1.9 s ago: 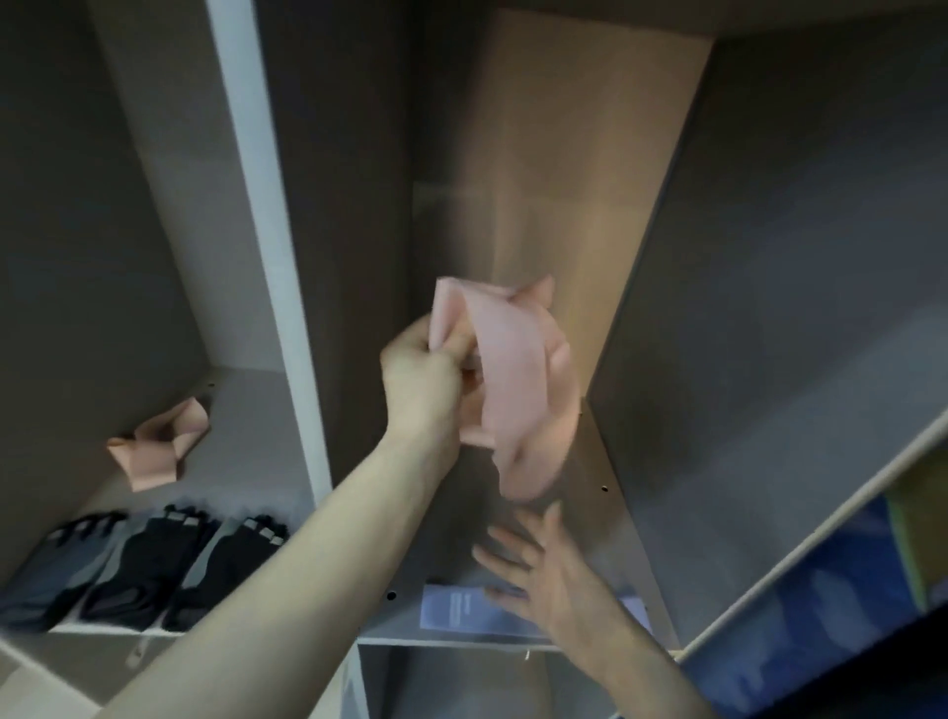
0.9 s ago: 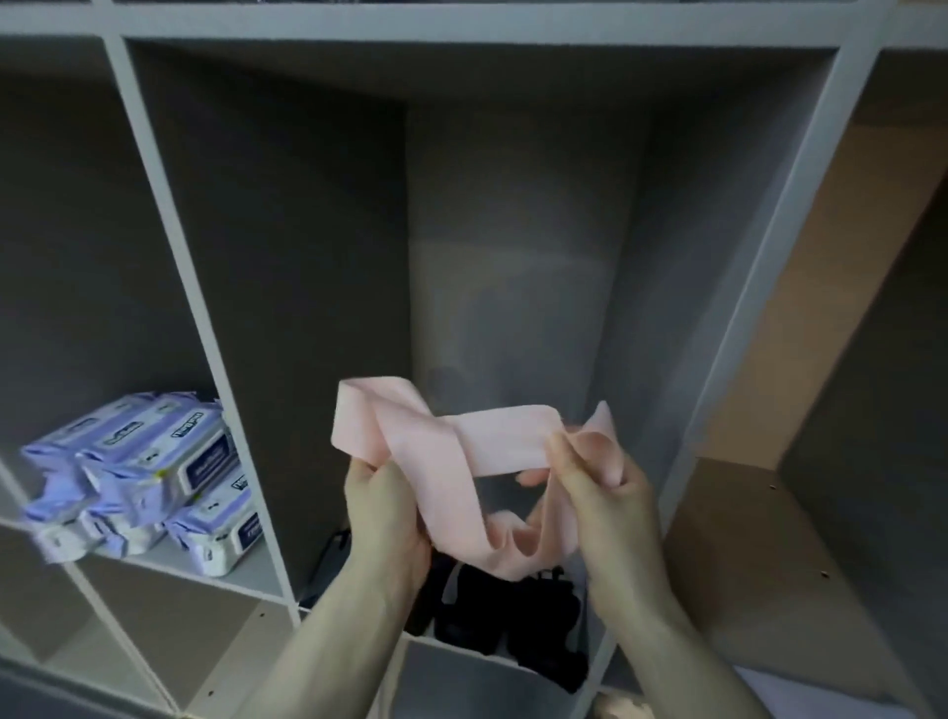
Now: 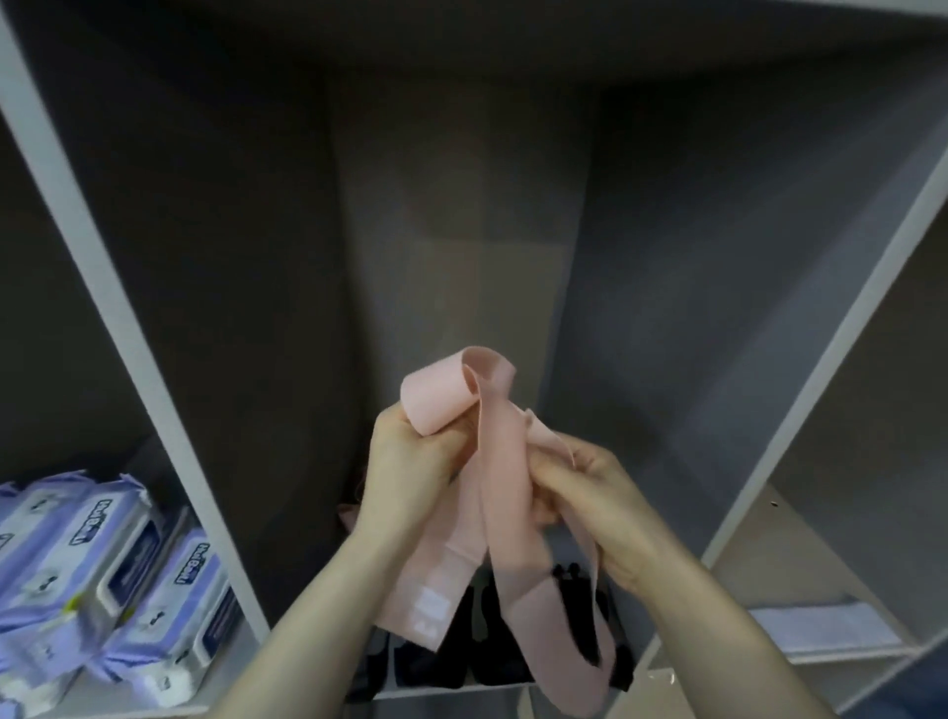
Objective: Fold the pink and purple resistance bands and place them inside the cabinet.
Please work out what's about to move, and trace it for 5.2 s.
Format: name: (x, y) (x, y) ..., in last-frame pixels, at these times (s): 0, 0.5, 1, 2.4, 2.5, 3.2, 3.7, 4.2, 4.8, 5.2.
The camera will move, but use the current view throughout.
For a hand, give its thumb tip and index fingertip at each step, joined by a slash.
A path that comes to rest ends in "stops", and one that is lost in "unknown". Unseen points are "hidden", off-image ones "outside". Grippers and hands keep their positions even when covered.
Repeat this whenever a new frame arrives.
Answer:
pink resistance band: (541, 563) (555, 452) (614, 428) (550, 441) (563, 460) (529, 536) (524, 589) (519, 493) (529, 498) (562, 484)
pink resistance band: (449, 489) (454, 450) (437, 509) (452, 390) (443, 382) (428, 372) (431, 364) (475, 427) (490, 452) (461, 466)
left hand: (479, 416)/(487, 416) (491, 417)/(490, 404) (415, 383)/(435, 386) (423, 285)/(493, 321) (430, 290)/(487, 298) (380, 285)/(368, 242) (379, 291)/(359, 258) (431, 401)/(455, 492) (505, 364)/(503, 337) (465, 316)/(469, 321)
right hand: (509, 448)/(494, 460) (560, 365)/(548, 359) (607, 312)/(607, 287) (563, 328)/(533, 350) (555, 353)/(526, 374) (546, 426)/(513, 457) (515, 452)/(489, 463) (580, 340)/(540, 342) (557, 357)/(513, 358) (592, 350)/(569, 350)

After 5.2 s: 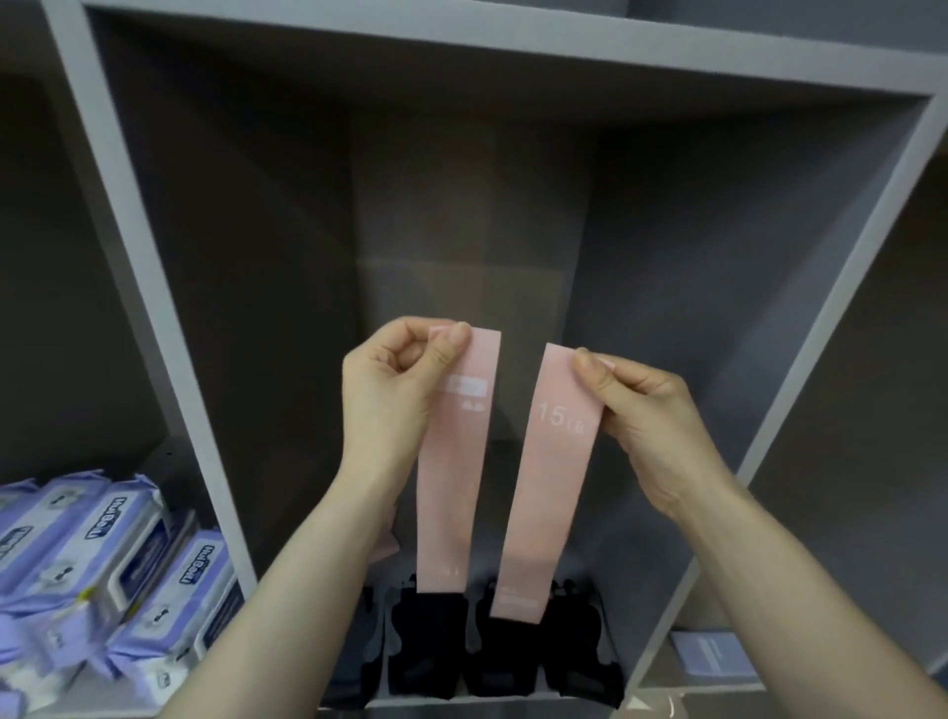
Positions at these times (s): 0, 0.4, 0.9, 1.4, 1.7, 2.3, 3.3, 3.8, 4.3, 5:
pink resistance band: (547, 482) (518, 497) (525, 513) (513, 528) (513, 516) (476, 560) (487, 484) (480, 486) (443, 478) (432, 494)
pink resistance band: (455, 463) (469, 510) (485, 505) (501, 535) (501, 512) (472, 561) (484, 484) (478, 486) (441, 476) (429, 494)
pink resistance band: (385, 543) (385, 543) (385, 543) (385, 543) (385, 543) (385, 543) (393, 475) (395, 460) (426, 375) (413, 383)
left hand: (463, 329)/(466, 333) (510, 372)/(503, 381) (519, 390)/(499, 358) (514, 390)/(494, 389) (549, 449)/(560, 467) (520, 561)/(530, 532) unknown
right hand: (575, 362)/(556, 361) (516, 372)/(507, 365) (527, 374)/(503, 396) (514, 399)/(491, 388) (509, 390)/(491, 387) (476, 460)/(466, 443) (492, 434)/(492, 423) (488, 439)/(489, 429) (456, 404)/(459, 393) (464, 361)/(456, 348)

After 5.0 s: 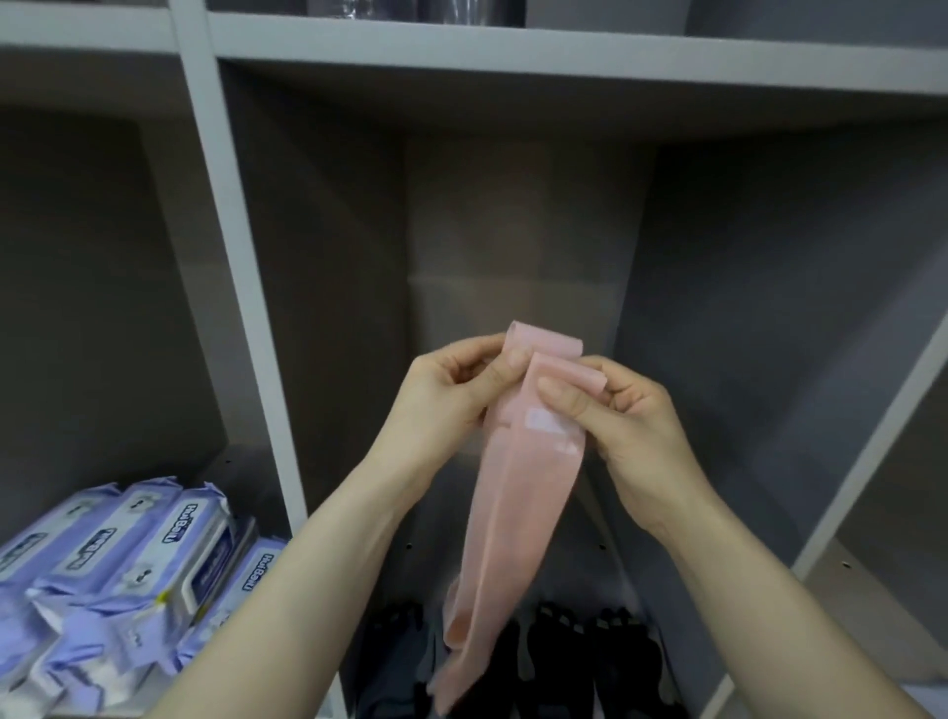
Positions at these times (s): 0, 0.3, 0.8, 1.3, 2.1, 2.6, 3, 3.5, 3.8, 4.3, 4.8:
pink resistance band: (514, 519) (559, 468) (578, 396) (635, 520) (573, 552) (600, 536) (584, 464) (612, 512) (611, 472) (606, 494) (583, 504)
pink resistance band: (511, 519) (556, 468) (578, 399) (629, 519) (569, 551) (600, 536) (581, 464) (611, 512) (609, 471) (606, 494) (583, 504)
pink resistance band: (504, 408) (549, 337) (542, 454) (536, 399) (528, 388) (566, 389) (560, 411) (534, 478) (550, 438) (553, 442) (562, 495)
left hand: (525, 354)/(540, 349) (535, 499)/(539, 455) (471, 421)/(476, 422) (422, 384)/(432, 391) (508, 307)/(505, 260) (536, 344)/(533, 284) (558, 354)/(576, 341) (532, 321)/(536, 334) (562, 310)/(564, 321) (555, 299)/(555, 300) (574, 342)/(593, 355)
right hand: (544, 384)/(536, 370) (609, 332)/(604, 323) (720, 326)/(701, 320) (686, 376)/(665, 373) (606, 441)/(604, 434) (590, 420)/(595, 417) (632, 385)/(615, 378) (637, 387)/(621, 380) (620, 385)/(610, 375) (603, 365)/(604, 350) (589, 374)/(598, 365)

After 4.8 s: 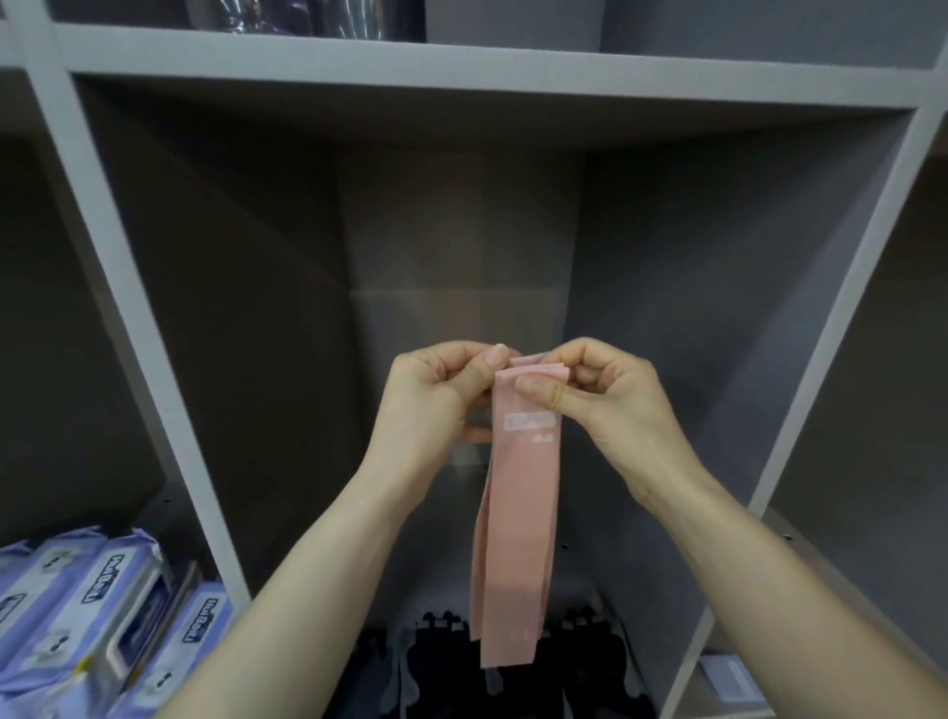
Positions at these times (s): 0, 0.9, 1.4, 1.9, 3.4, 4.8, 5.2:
pink resistance band: (520, 516) (526, 525) (528, 527) (524, 478) outside (763, 624) (762, 626)
pink resistance band: (520, 516) (526, 525) (528, 527) (524, 478) outside (763, 624) (762, 626)
pink resistance band: (492, 511) (523, 520) (519, 527) (524, 478) outside (763, 624) (762, 626)
left hand: (501, 352)/(522, 364) (515, 379)/(522, 383) (577, 489)/(580, 479) (446, 571)/(450, 549) (819, 586)/(825, 578) (687, 614)/(666, 604) (686, 620)/(669, 609)
right hand: (518, 383)/(527, 373) (512, 411)/(517, 366) (522, 393)/(527, 397) (649, 368)/(651, 379) outside (851, 614)/(850, 607) (849, 616)/(847, 607)

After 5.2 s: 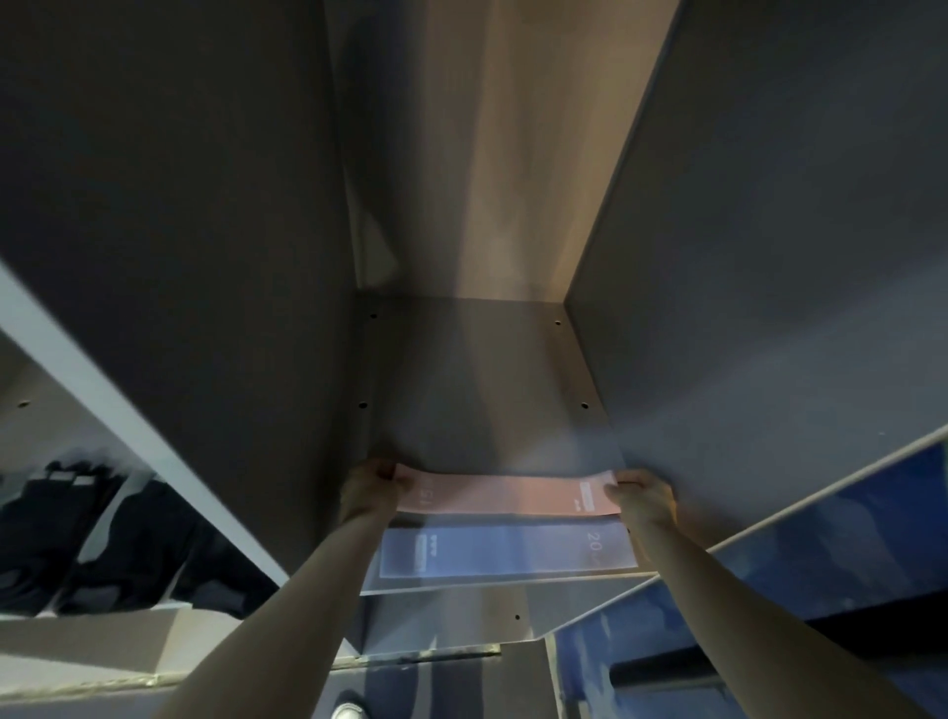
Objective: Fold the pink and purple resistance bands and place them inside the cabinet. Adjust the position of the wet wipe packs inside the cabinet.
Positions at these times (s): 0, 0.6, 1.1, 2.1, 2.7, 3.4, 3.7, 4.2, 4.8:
pink resistance band: (505, 495) (508, 495) (518, 515) (518, 515) hidden hidden hidden hidden hidden
pink resistance band: (505, 495) (508, 495) (518, 515) (518, 515) hidden hidden hidden hidden hidden
pink resistance band: (505, 495) (508, 495) (518, 515) (518, 515) hidden hidden hidden hidden hidden
left hand: (412, 486)/(403, 472) (404, 483)/(407, 467) (418, 492)/(412, 457) outside unknown
right hand: (604, 493)/(609, 483) (608, 495)/(609, 479) (619, 497)/(629, 453) outside outside outside outside outside outside

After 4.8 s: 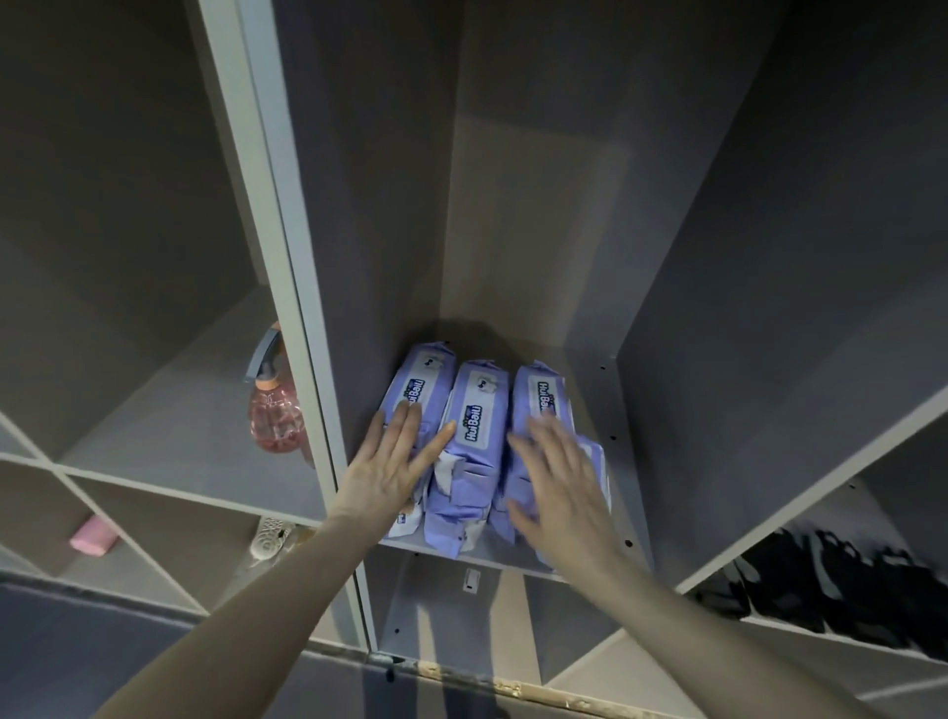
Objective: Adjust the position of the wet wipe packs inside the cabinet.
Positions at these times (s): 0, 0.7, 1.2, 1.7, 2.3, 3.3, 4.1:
purple wet wipe pack: (474, 437) (473, 428) (473, 420) (473, 422) (473, 422) (476, 419) (478, 411)
purple wet wipe pack: (592, 482) (592, 482) (592, 482) (577, 505) (578, 491) (576, 502) (576, 502)
left hand: (406, 523)/(438, 411) (459, 464)/(476, 400) (461, 455)/(470, 399) (411, 538)/(439, 422) (394, 480)/(438, 406) (465, 537)/(455, 411) (459, 515)/(448, 424)
right hand: (510, 504)/(509, 448) (477, 563)/(445, 528) (484, 541)/(434, 510) (560, 568)/(613, 484) (574, 530)/(580, 459) (515, 487)/(543, 405) (512, 463)/(540, 386)

